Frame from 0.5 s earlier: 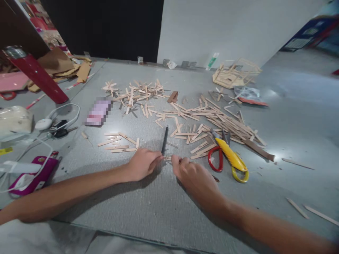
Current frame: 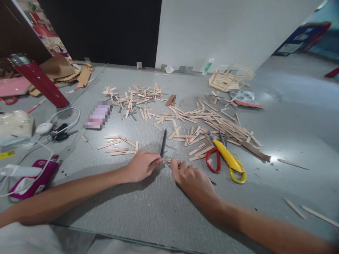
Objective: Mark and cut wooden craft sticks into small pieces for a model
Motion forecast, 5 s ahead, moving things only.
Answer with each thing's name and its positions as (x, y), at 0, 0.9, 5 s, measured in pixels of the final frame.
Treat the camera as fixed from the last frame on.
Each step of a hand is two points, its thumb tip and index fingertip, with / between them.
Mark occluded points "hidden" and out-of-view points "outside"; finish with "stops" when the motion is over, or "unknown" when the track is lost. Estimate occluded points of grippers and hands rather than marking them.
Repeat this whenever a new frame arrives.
slim yellow and metal craft knife: (194, 173) (173, 162) hidden
left hand: (162, 159)/(155, 169) (160, 158)/(157, 164) (156, 163)/(151, 171)
right hand: (185, 165)/(180, 170) (176, 164)/(173, 166) (176, 171)/(170, 174)

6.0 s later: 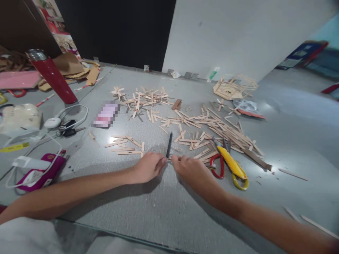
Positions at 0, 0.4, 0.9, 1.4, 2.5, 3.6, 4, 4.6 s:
wooden craft stick: (169, 159) (174, 158) (172, 157) (173, 155) (174, 171) (177, 161) (176, 161) (173, 163)
slim yellow and metal craft knife: (190, 171) (179, 165) (182, 171) (181, 168) hidden (198, 156) (193, 154) (188, 154)
left hand: (164, 161)/(158, 172) (164, 165)/(168, 161) (163, 157)/(159, 167) (163, 158)/(162, 167) (164, 173)/(161, 179) (173, 158)/(170, 171) (172, 160)/(169, 174) (174, 164)/(174, 168)
right hand: (185, 163)/(178, 168) (180, 167)/(179, 172) (178, 172)/(178, 179) (176, 169)/(176, 175) (201, 162)/(195, 163) (185, 157)/(183, 169) (183, 156)/(184, 170) (176, 157)/(180, 169)

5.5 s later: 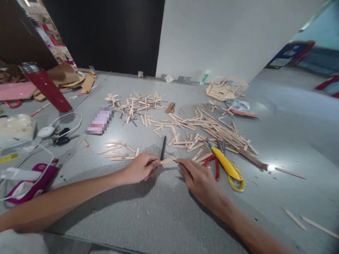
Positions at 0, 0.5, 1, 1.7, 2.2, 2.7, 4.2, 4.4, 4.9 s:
wooden craft stick: (168, 161) (169, 161) (174, 177) (165, 184) (169, 179) (172, 169) (167, 157) stops
slim yellow and metal craft knife: (183, 166) (186, 170) (191, 173) (185, 179) (180, 173) (187, 164) (177, 170) (176, 170) (181, 177)
left hand: (163, 161)/(159, 172) (163, 162)/(160, 173) (172, 178)/(173, 180) (172, 181)/(167, 184) (166, 177)/(164, 182) (170, 170)/(166, 176) (158, 168)/(161, 168) stops
right hand: (181, 164)/(175, 164) (179, 167)/(178, 162) (177, 172)/(182, 189) (172, 175)/(179, 193) (168, 173)/(178, 190) (176, 165)/(178, 173) (177, 170)/(172, 168) (176, 168)/(172, 167) (176, 166)/(172, 166)

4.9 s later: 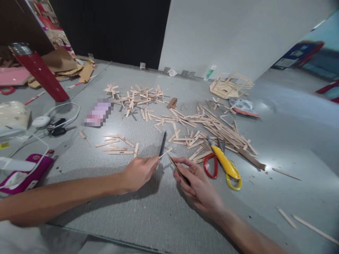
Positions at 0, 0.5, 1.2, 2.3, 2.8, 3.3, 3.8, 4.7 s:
wooden craft stick: (165, 154) (165, 154) (164, 165) stops
slim yellow and metal craft knife: (180, 174) (180, 166) (182, 170) (182, 168) (181, 158) (180, 168) stops
left hand: (157, 163)/(158, 165) (159, 158)/(155, 170) stops
right hand: (175, 162)/(171, 162) (178, 161)/(174, 158) (181, 171)/(170, 165) (183, 169)/(171, 162) (189, 164)/(178, 158) (180, 169)/(169, 164) stops

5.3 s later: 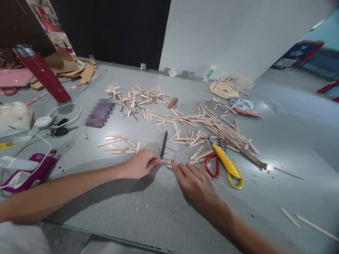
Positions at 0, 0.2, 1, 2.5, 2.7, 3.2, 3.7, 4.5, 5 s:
wooden craft stick: (166, 162) (166, 162) (167, 161) (167, 161) (167, 162) (168, 161) (169, 154) stops
slim yellow and metal craft knife: hidden hidden (199, 179) (194, 180) (195, 180) (192, 163) (178, 152) stops
scissors with red and yellow handles: (221, 159) (221, 159) (221, 159) (221, 159) (221, 159) (221, 159) (221, 159) (205, 155) (213, 154)
large yellow utility knife: (226, 161) (226, 161) (226, 161) (226, 161) (226, 161) (226, 161) (226, 161) (198, 157) (211, 169)
right hand: (184, 170)/(172, 163) (185, 169)/(171, 160) (189, 162)/(187, 164) (183, 165)/(178, 161) (182, 167)/(176, 163) (192, 158)/(182, 147) unknown

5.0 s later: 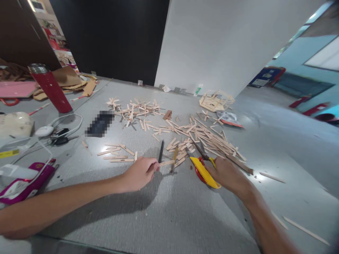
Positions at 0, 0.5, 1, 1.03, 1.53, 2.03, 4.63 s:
wooden craft stick: (166, 163) (167, 163) (166, 162) (167, 161) (168, 146) (202, 154) (206, 168)
scissors with red and yellow handles: (206, 162) (205, 160) (202, 143) (204, 140) (210, 163) (207, 190) (205, 181)
large yellow utility knife: (204, 173) (207, 176) (196, 167) (192, 160) stops
left hand: (159, 165)/(156, 175) (158, 166)/(155, 175) (159, 164)/(156, 174) (159, 163)/(156, 174) (158, 148)/(158, 161) (186, 154)/(178, 172) (195, 167)/(187, 185)
right hand: (205, 164)/(211, 168) (208, 168)/(211, 172) (200, 155)/(207, 147) (201, 153)/(210, 144) (202, 163)/(187, 165) (193, 197)/(173, 179) (190, 188)/(183, 203)

